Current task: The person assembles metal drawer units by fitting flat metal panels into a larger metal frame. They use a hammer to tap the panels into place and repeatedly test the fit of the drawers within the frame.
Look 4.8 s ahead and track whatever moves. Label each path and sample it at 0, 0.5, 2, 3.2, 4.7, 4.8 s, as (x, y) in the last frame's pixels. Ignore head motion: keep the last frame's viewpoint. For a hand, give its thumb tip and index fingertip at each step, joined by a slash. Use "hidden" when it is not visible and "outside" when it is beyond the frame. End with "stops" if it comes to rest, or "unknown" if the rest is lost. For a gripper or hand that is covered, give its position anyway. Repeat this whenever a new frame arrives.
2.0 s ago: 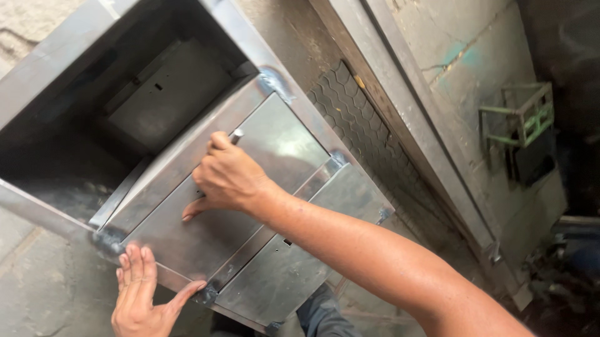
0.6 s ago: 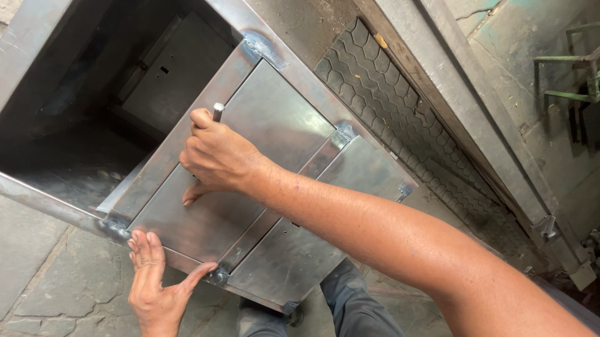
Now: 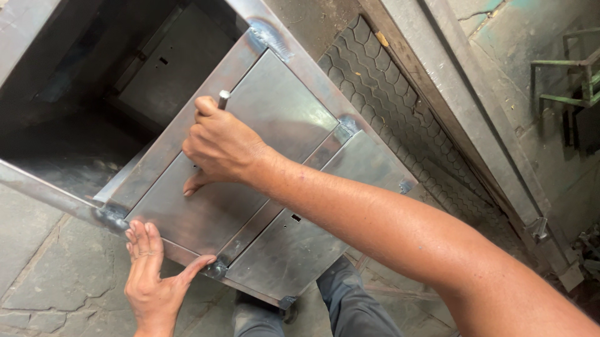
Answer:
flat steel door panel with slot: (232, 157) (229, 163) (221, 163) (239, 146) (230, 161) (230, 163)
thin metal rod tool: (219, 112) (222, 105) (238, 90) (236, 92) (220, 127) (218, 129)
left hand: (207, 255)/(150, 224) (206, 259)/(139, 220) (217, 260)/(155, 213) (214, 261)/(126, 252) (182, 265)/(159, 253) (186, 262)/(169, 249)
right hand: (193, 202)/(226, 150) (200, 180)/(229, 132) (233, 143)/(243, 99) (231, 144)/(241, 104) (220, 152)/(231, 123) (218, 154)/(224, 123)

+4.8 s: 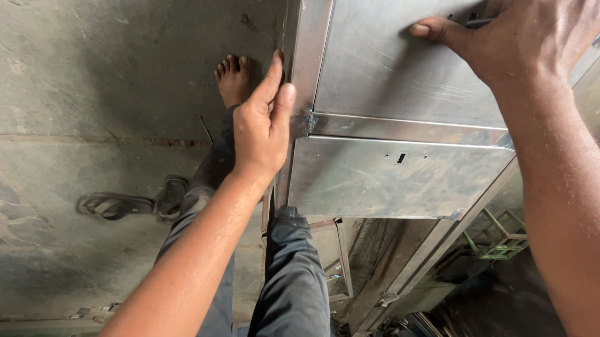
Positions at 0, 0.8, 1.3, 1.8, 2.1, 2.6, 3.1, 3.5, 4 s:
flat steel door panel with slot: (427, 58) (443, 61) outside outside outside (393, 254) (408, 209) (428, 204) (422, 193)
thin metal rod tool: (486, 22) (507, 25) outside outside outside (441, 287) hidden hidden hidden
ball-peen hammer with wooden handle: hidden hidden hidden (424, 265) (424, 265) (424, 265) (425, 282) (425, 297) (434, 254)
left hand: (295, 89)/(278, 56) (351, 182)/(267, 135) (353, 330)/(335, 325) unknown
right hand: (438, 39)/(496, 24) (460, 53)/(528, 19) outside outside outside (442, 284)/(439, 286) (397, 206)/(406, 206) (430, 224)/(444, 224) (433, 264)/(449, 257)

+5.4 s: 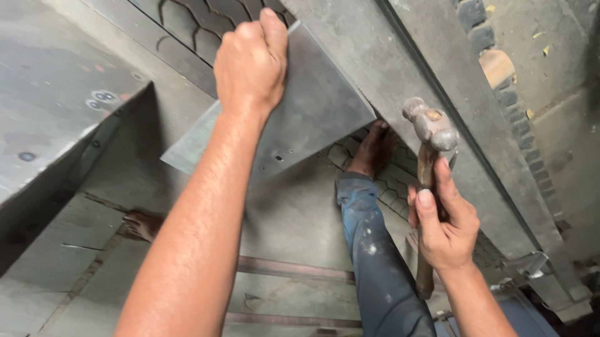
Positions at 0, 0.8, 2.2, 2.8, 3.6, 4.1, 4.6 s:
flat steel door panel with slot: (281, 108) (275, 114) (270, 122) (272, 124) (268, 115) (270, 125) (267, 124)
ball-peen hammer with wooden handle: (427, 173) (385, 115) (352, 76) (371, 92) (367, 100) (365, 128) (380, 111)
left hand: (274, 8)/(269, 42) (271, 11)/(270, 51) (288, 11)/(282, 34) (291, 15)/(285, 38) (282, 8)/(281, 27) (289, 20)/(286, 39) (288, 24)/(285, 45)
right hand: (421, 194)/(440, 159) (387, 145)/(392, 103) (365, 97)/(353, 63) (370, 109)/(365, 76) (373, 117)/(371, 86) (375, 144)/(372, 113) (388, 135)/(407, 98)

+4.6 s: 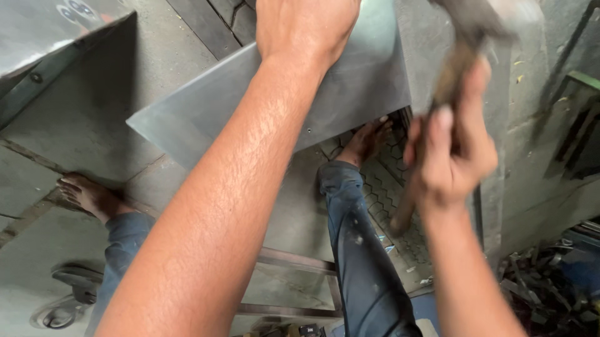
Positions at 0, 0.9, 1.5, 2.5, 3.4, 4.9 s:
flat steel door panel with slot: (291, 89) outside hidden hidden hidden hidden
ball-peen hammer with wooden handle: (450, 89) (222, 82) stops
right hand: (440, 119)/(474, 81) (349, 186)/(288, 175) unknown

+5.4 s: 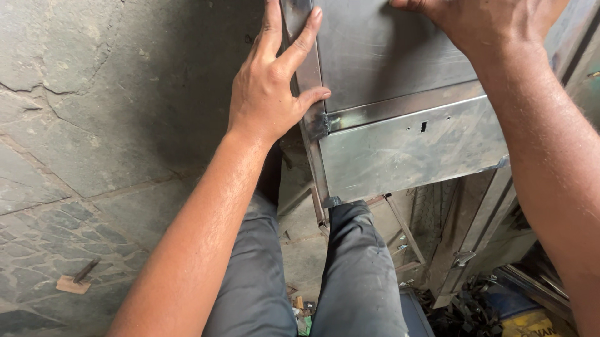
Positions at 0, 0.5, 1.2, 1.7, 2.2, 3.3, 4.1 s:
flat steel door panel with slot: (417, 45) (419, 39) (418, 45) (429, 43) (440, 42) (409, 31) (417, 30)
thin metal rod tool: hidden outside hidden hidden hidden outside (448, 5)
left hand: (328, 98)/(321, 12) (323, 89)/(314, 13) (326, 92)/(319, 9) (291, 61)/(269, 22) (330, 108)/(332, 0) (324, 105)/(321, 3) (327, 104)/(327, 4)

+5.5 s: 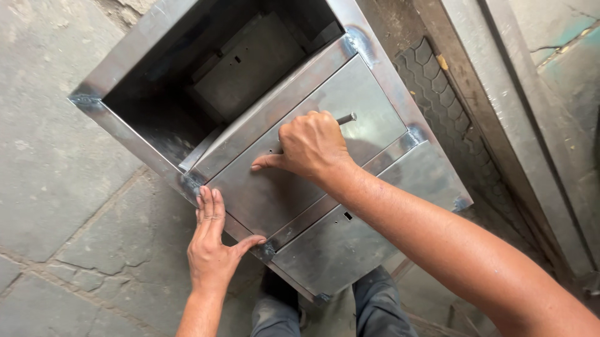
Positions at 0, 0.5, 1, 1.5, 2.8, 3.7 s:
flat steel door panel with slot: (305, 150) (305, 154) (296, 152) (295, 156) (282, 167) (291, 157)
thin metal rod tool: (333, 124) (333, 121) (331, 123) (328, 123) (300, 127) (295, 129)
left hand: (263, 237)/(213, 189) (264, 238)/(214, 189) (262, 239)/(216, 191) (259, 242)/(216, 192) (255, 242)/(226, 192) (269, 239)/(197, 221)
right hand: (256, 174)/(306, 150) (256, 173)/(304, 148) (258, 170)/(310, 146) (274, 159)/(323, 141) (288, 146)/(315, 126) (282, 149)/(307, 127)

